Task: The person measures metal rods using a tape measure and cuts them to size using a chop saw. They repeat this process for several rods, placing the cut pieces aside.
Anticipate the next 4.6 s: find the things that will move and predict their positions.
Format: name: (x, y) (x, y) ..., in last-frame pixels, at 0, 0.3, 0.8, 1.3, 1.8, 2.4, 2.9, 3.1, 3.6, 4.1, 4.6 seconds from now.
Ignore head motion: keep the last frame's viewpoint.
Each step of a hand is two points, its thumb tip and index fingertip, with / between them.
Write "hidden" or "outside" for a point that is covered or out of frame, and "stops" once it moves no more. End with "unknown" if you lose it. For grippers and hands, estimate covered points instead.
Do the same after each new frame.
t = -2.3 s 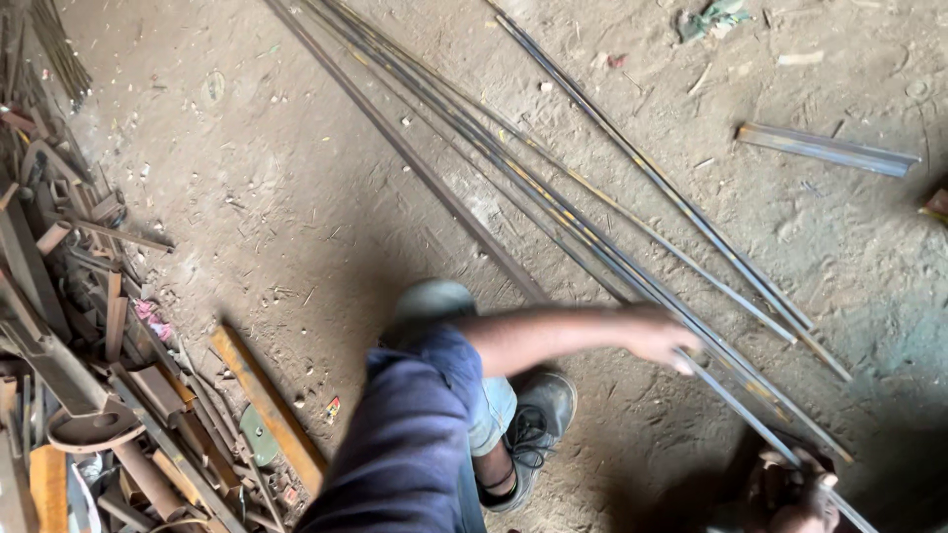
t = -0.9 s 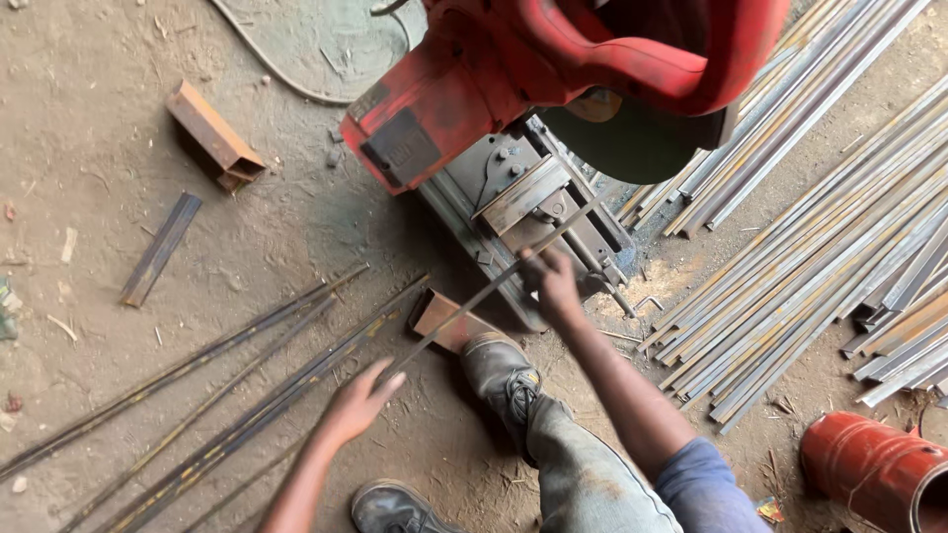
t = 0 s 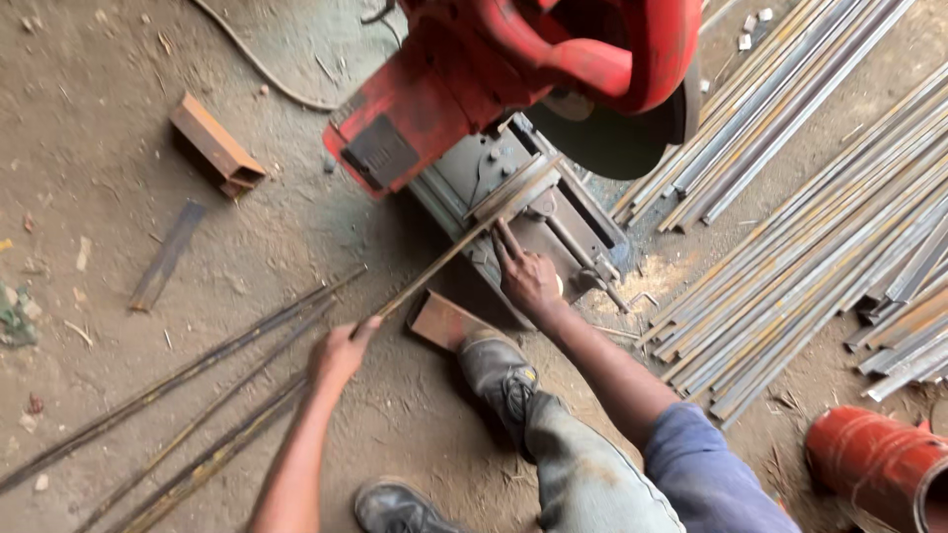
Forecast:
long thin steel rod: (388, 308) (395, 280) (380, 298) (356, 336) stops
short rusty rectangular tube: (449, 324) (449, 324) (449, 324) (449, 324) (485, 323) (545, 250) (459, 309) (457, 304) (470, 312) stops
left hand: (375, 321)/(360, 346) (410, 268)/(392, 284) (382, 292)/(367, 291) (417, 312)/(415, 294) (455, 310)/(490, 299) (445, 307)/(424, 263) (369, 331)/(336, 302) (363, 338)/(333, 311) (370, 371)/(346, 343) (330, 420)/(305, 393) (495, 323)/(488, 285)
right hand: (514, 266)/(497, 238) (510, 254)/(490, 221) (498, 235)/(501, 233) (514, 274)/(515, 271) (516, 339)/(535, 292) (537, 292)/(560, 279) (474, 320)/(491, 294) (481, 284)/(496, 266) (543, 284)/(551, 265) (608, 268)/(618, 254) (644, 306)/(658, 303)

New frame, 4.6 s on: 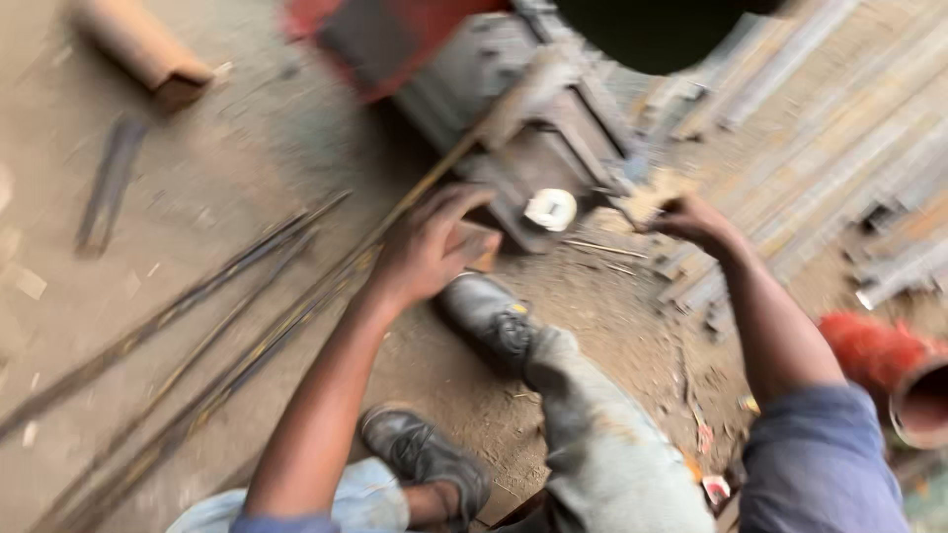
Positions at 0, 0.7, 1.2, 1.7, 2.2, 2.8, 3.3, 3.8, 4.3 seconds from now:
long thin steel rod: (318, 289) (382, 213) (407, 183) (392, 177) (366, 222) stops
light grey metal channel piece: (526, 96) (526, 96) (526, 96) (526, 96) (512, 113) (421, 104) (328, 318) (349, 336) (349, 336)
dark grey metal block: hidden (823, 450) (823, 450) (823, 450) (823, 450) (796, 359) (718, 338) (582, 301) (564, 166)
vise screw with crank handle: (630, 216) (604, 177) (635, 210) (629, 225) (671, 175) stops
left hand: (481, 237)/(474, 195) (519, 188)/(512, 164) (415, 197)/(388, 185) (391, 180)/(371, 189) (443, 146)/(443, 159) (362, 144)/(364, 133) (334, 353)/(335, 347) (444, 307)/(407, 291) (526, 199)/(510, 165)
right hand: (639, 223)/(654, 221) (540, 187)/(552, 181) (587, 236)/(584, 235) (616, 231)/(611, 225) (599, 280)/(604, 259) (746, 349)/(755, 370) unknown

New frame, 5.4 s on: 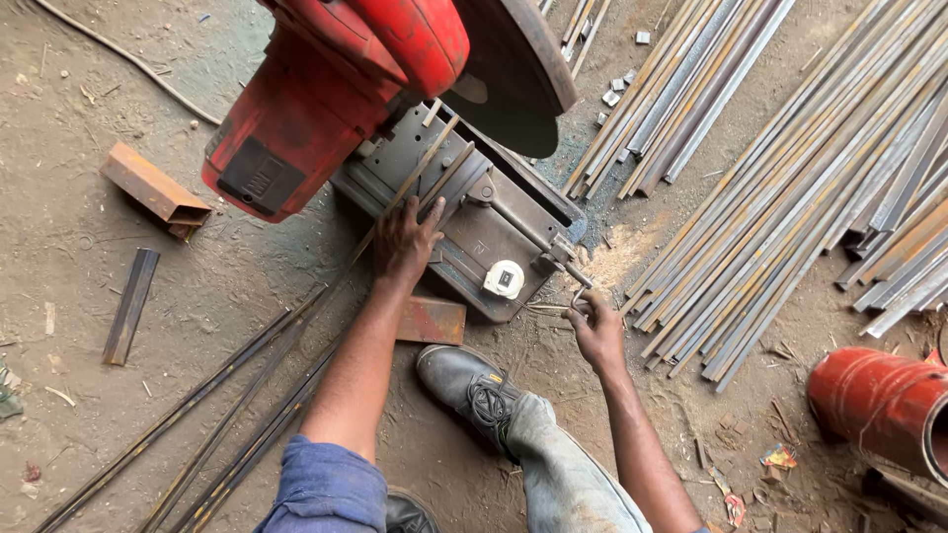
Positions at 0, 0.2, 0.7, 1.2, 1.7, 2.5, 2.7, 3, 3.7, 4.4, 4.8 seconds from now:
long thin steel rod: (308, 318) (308, 318) (308, 318) (308, 318) (308, 318) (313, 316) (335, 330) (327, 325) (338, 342) outside outside
white tape measure: (504, 278) (504, 278) (504, 278) (504, 278) (504, 278) (504, 278) (504, 278) (504, 278) (504, 278) (549, 263) (376, 286)
dark grey metal block: (456, 188) (456, 185) (452, 185) (428, 188) stops
vise screw with crank handle: (579, 277) (577, 279) (571, 276) (561, 270) (560, 274) (563, 275) (560, 271) (560, 268) (563, 282) stops
left hand: (438, 237)/(441, 199) (438, 235)/(440, 199) (437, 234)/(435, 198) (481, 250)/(509, 212) (410, 266)/(371, 236) (320, 311)/(320, 337) (338, 313)/(338, 339) (343, 308)/(344, 329) (360, 310)/(365, 337) (434, 347)/(409, 305) outside
right hand: (570, 311)/(573, 299) (583, 308)/(580, 306) (573, 310)/(569, 303) (563, 300)/(557, 304) (570, 297)/(577, 280) (585, 287)/(567, 277) (584, 283)/(567, 275) (587, 280)/(571, 273) (507, 306)/(506, 266) (541, 274)/(528, 250) (326, 329)/(290, 273)

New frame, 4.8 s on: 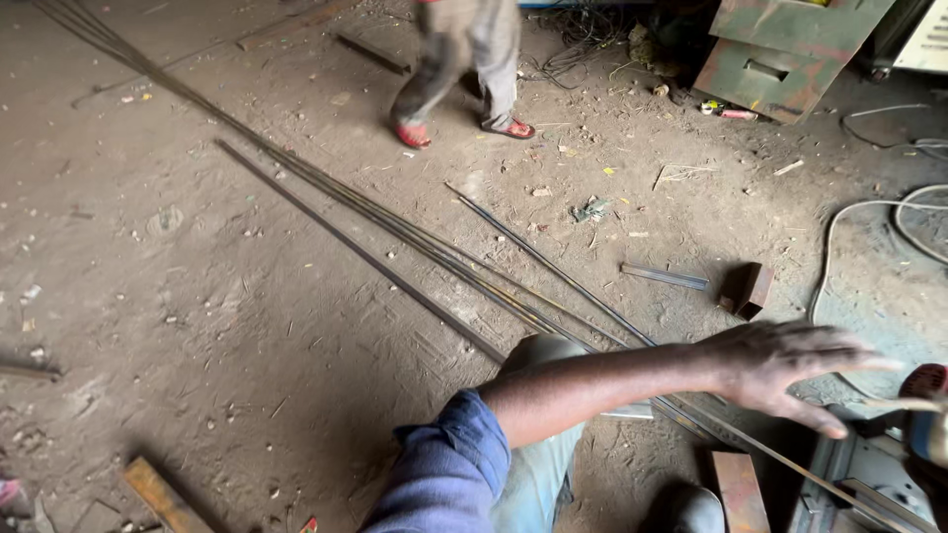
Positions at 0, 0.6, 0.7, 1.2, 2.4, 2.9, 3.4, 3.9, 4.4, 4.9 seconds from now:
white tape measure: (926, 434) (864, 351) (871, 341) (880, 337) (624, 355) (746, 408) (734, 424) (638, 377) (702, 448) (704, 447)
left hand: (832, 438)/(889, 364) (858, 389)/(909, 334) (871, 389)/(908, 330) (906, 386)/(934, 339) (635, 377)/(634, 365) (759, 425)/(753, 415) (769, 452)/(765, 431) (638, 393)/(629, 385) (726, 461)/(712, 456) (722, 460)/(704, 454)
right hand: (869, 407)/(875, 383) (877, 356)/(855, 344) (917, 345)/(869, 349) (918, 365)/(900, 383) (927, 524)/(885, 524) outside outside outside outside outside

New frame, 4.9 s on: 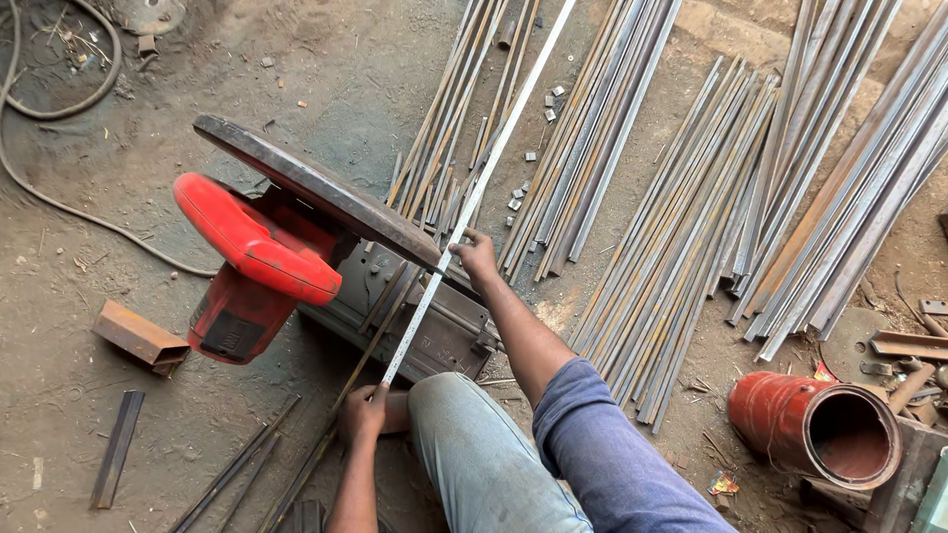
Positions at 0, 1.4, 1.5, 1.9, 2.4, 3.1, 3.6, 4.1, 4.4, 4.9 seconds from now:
white tape measure: (372, 400) (323, 402) (325, 405) (325, 411) (320, 406) (323, 416) (324, 422) (329, 428) (332, 438) (335, 445)
left hand: (385, 383)/(379, 389) (337, 385)/(327, 391) (339, 387)/(328, 393) (342, 393)/(333, 401) (342, 390)/(326, 392) (344, 398)/(329, 399) (342, 406)/(326, 407) (345, 416)/(334, 419) (348, 422)/(336, 427) (353, 428)/(338, 432)
right hand: (450, 246)/(456, 229) (480, 310)/(472, 298) (480, 320)/(471, 304) (478, 323)/(468, 320) (414, 398)/(414, 390) (405, 414)/(413, 411) (450, 353)/(445, 347) (442, 324)/(438, 319) (429, 332)/(427, 328) (410, 354)/(404, 351)

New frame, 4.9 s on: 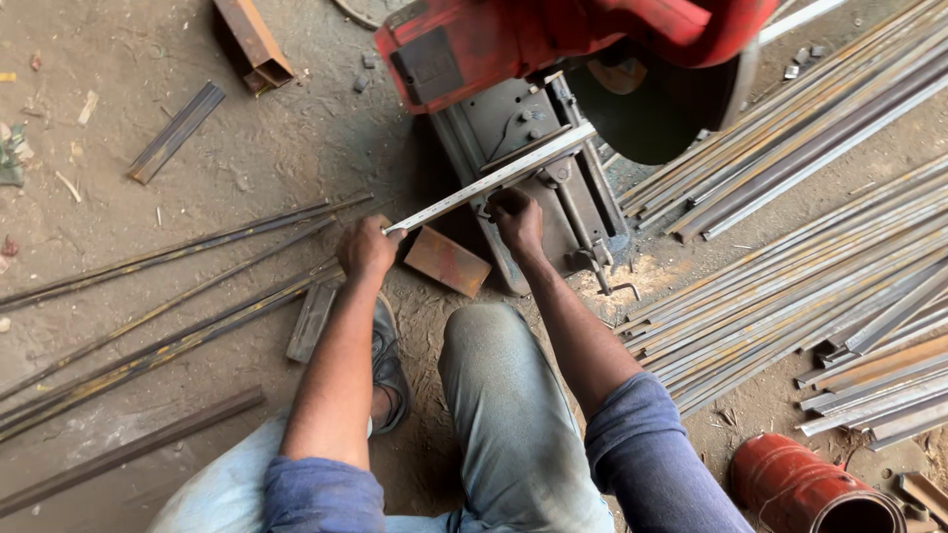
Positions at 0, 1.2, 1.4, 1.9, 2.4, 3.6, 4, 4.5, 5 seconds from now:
white tape measure: (379, 234) (386, 238) (385, 238) (388, 239) (386, 238) (400, 237) (400, 235) (411, 214) (414, 230)
left hand: (403, 230)/(387, 225) (406, 236)/(388, 234) (406, 236)/(387, 235) (408, 236)/(390, 233) (407, 236)/(390, 235) (420, 233)/(401, 226) (428, 228)/(406, 228) (437, 212)/(427, 207) (442, 230)/(429, 230)
right hand: (495, 204)/(492, 197) (448, 222)/(448, 215) (445, 224)/(446, 216) (444, 225)/(445, 217) (449, 225)/(449, 218) (456, 237)/(457, 235) (549, 246)/(554, 230) (805, 257)/(781, 210) outside

